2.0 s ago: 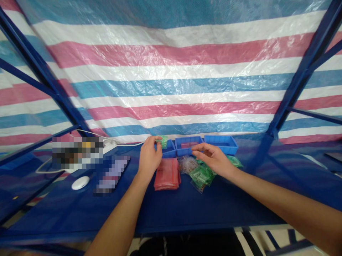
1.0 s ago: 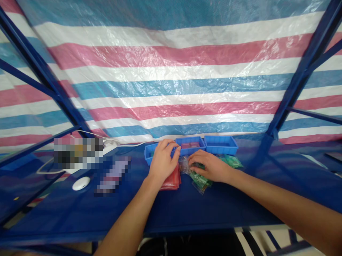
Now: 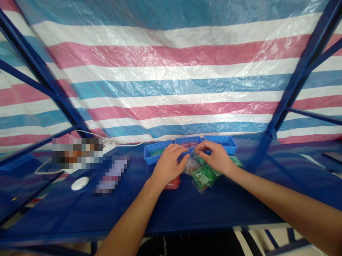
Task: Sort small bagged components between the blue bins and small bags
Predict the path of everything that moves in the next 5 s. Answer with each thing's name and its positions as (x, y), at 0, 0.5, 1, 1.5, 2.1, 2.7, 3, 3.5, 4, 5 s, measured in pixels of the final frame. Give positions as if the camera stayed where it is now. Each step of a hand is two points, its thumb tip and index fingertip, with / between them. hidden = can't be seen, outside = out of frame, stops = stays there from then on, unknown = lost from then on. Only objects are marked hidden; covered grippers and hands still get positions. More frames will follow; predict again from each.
small clear component bag: (193, 154) (190, 152) (190, 152) (192, 153) (190, 152) (190, 151) (191, 150) (194, 152) (192, 149) (216, 140)
right hand: (198, 152)/(196, 151) (194, 156)/(194, 149) (194, 157)/(194, 149) (193, 157)/(193, 151) (193, 156)/(194, 154) (195, 154)/(194, 144) (195, 153)/(194, 145) (195, 152)/(198, 150) (196, 150)/(197, 148) (212, 137)/(211, 138)

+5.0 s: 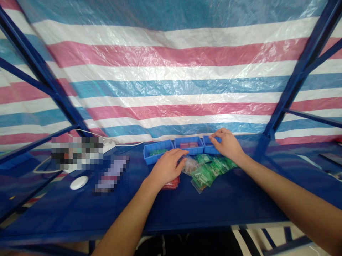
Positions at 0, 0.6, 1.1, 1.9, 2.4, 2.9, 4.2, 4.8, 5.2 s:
small clear component bag: hidden (188, 166) (188, 156) (190, 155) (192, 159) (193, 158) (191, 151) (188, 152) (191, 150)
left hand: (188, 161)/(192, 154) (191, 171)/(195, 161) (187, 158)/(191, 153) (189, 161)/(190, 152) (189, 164)/(194, 159) (190, 165)/(194, 162) (190, 156)/(189, 141) (186, 154)/(190, 152) (189, 154)/(190, 151)
right hand: (211, 138)/(211, 138) (197, 153)/(195, 154) (197, 154)/(194, 153) (193, 160)/(190, 150) (196, 164)/(190, 154) (197, 165)/(191, 156) (194, 155)/(193, 147) (192, 157)/(190, 151) (196, 152)/(191, 149)

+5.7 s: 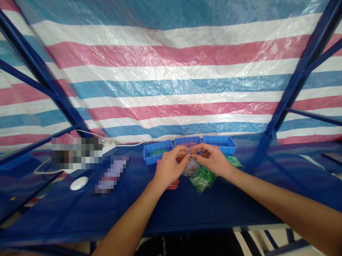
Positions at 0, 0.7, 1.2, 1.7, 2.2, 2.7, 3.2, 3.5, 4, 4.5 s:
small clear component bag: (190, 154) (191, 152) (189, 152) (189, 152) (191, 151) (189, 151) (190, 151) (208, 143) (214, 145) hidden
left hand: (190, 158)/(190, 153) (191, 156)/(193, 150) (190, 155)/(191, 153) (188, 154)/(185, 153) (191, 156)/(192, 153) (189, 156)/(189, 150) (190, 157)/(187, 145) (190, 159)/(190, 148) (189, 158)/(189, 149) (191, 170)/(197, 163)
right hand: (192, 157)/(191, 151) (193, 158)/(190, 151) (193, 155)/(192, 151) (193, 156)/(193, 152) (195, 153)/(192, 152) (195, 154)/(191, 146) (197, 155)/(190, 151) (208, 141)/(204, 138) (210, 142)/(216, 147) (200, 150)/(199, 148)

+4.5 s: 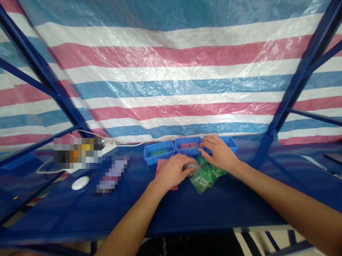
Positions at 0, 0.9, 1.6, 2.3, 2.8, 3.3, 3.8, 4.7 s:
small clear component bag: (191, 167) (191, 155) (190, 154) (191, 156) (192, 157) (191, 157) (191, 155) (189, 153)
left hand: (192, 170)/(198, 163) (190, 158)/(193, 150) (189, 158)/(192, 148) (190, 160)/(193, 150) (189, 161)/(192, 151) (189, 161)/(191, 150) (189, 160)/(190, 152) (189, 156)/(191, 151)
right hand: (201, 151)/(200, 148) (194, 160)/(191, 151) (194, 159)/(191, 152) (194, 159)/(192, 152) (193, 161)/(191, 153) (193, 161)/(192, 153) (193, 160)/(192, 153) (194, 158)/(189, 151)

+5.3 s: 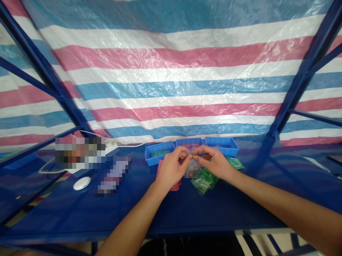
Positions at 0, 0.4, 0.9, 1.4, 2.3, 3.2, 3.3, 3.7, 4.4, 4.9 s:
small clear component bag: (191, 155) (194, 154) (195, 155) (192, 154) (193, 153) (190, 154) (189, 154) (205, 146) hidden hidden
left hand: (192, 158)/(191, 156) (193, 157)/(193, 157) (195, 158)/(194, 157) (191, 157)/(194, 158) (188, 157)/(192, 156) (190, 160)/(191, 160) (189, 160)/(191, 159) (186, 155)/(188, 155) stops
right hand: (194, 158)/(194, 156) (196, 156)/(198, 155) (197, 158)/(194, 154) (197, 159)/(192, 147) (198, 155)/(196, 155) (197, 157)/(193, 157) (196, 158)/(192, 158) (204, 149)/(198, 147) (205, 151)/(203, 149) (195, 172)/(188, 167)

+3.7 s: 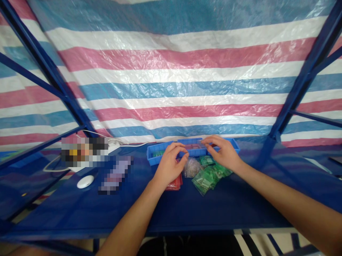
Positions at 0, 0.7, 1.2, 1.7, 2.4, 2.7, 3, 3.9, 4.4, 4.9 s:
small clear component bag: hidden hidden (191, 168) (194, 163) (194, 157) (194, 158) (193, 156) (193, 155) (193, 157) (196, 158)
left hand: (188, 155)/(190, 155) (187, 157)/(188, 158) (189, 157)/(190, 159) (190, 159)/(191, 160) (193, 159)/(195, 159) (194, 161)/(196, 159) (193, 161)/(194, 153) (192, 158)/(189, 150) (193, 160)/(191, 153) (197, 164)/(196, 153)
right hand: (206, 149)/(200, 147) (207, 151)/(205, 149) (197, 172)/(190, 167) (201, 162)/(193, 161) (197, 161)/(193, 151) (197, 161)/(194, 152) (196, 161)/(193, 152) (197, 158)/(195, 157) (196, 162)/(194, 156) (197, 164)/(196, 155)

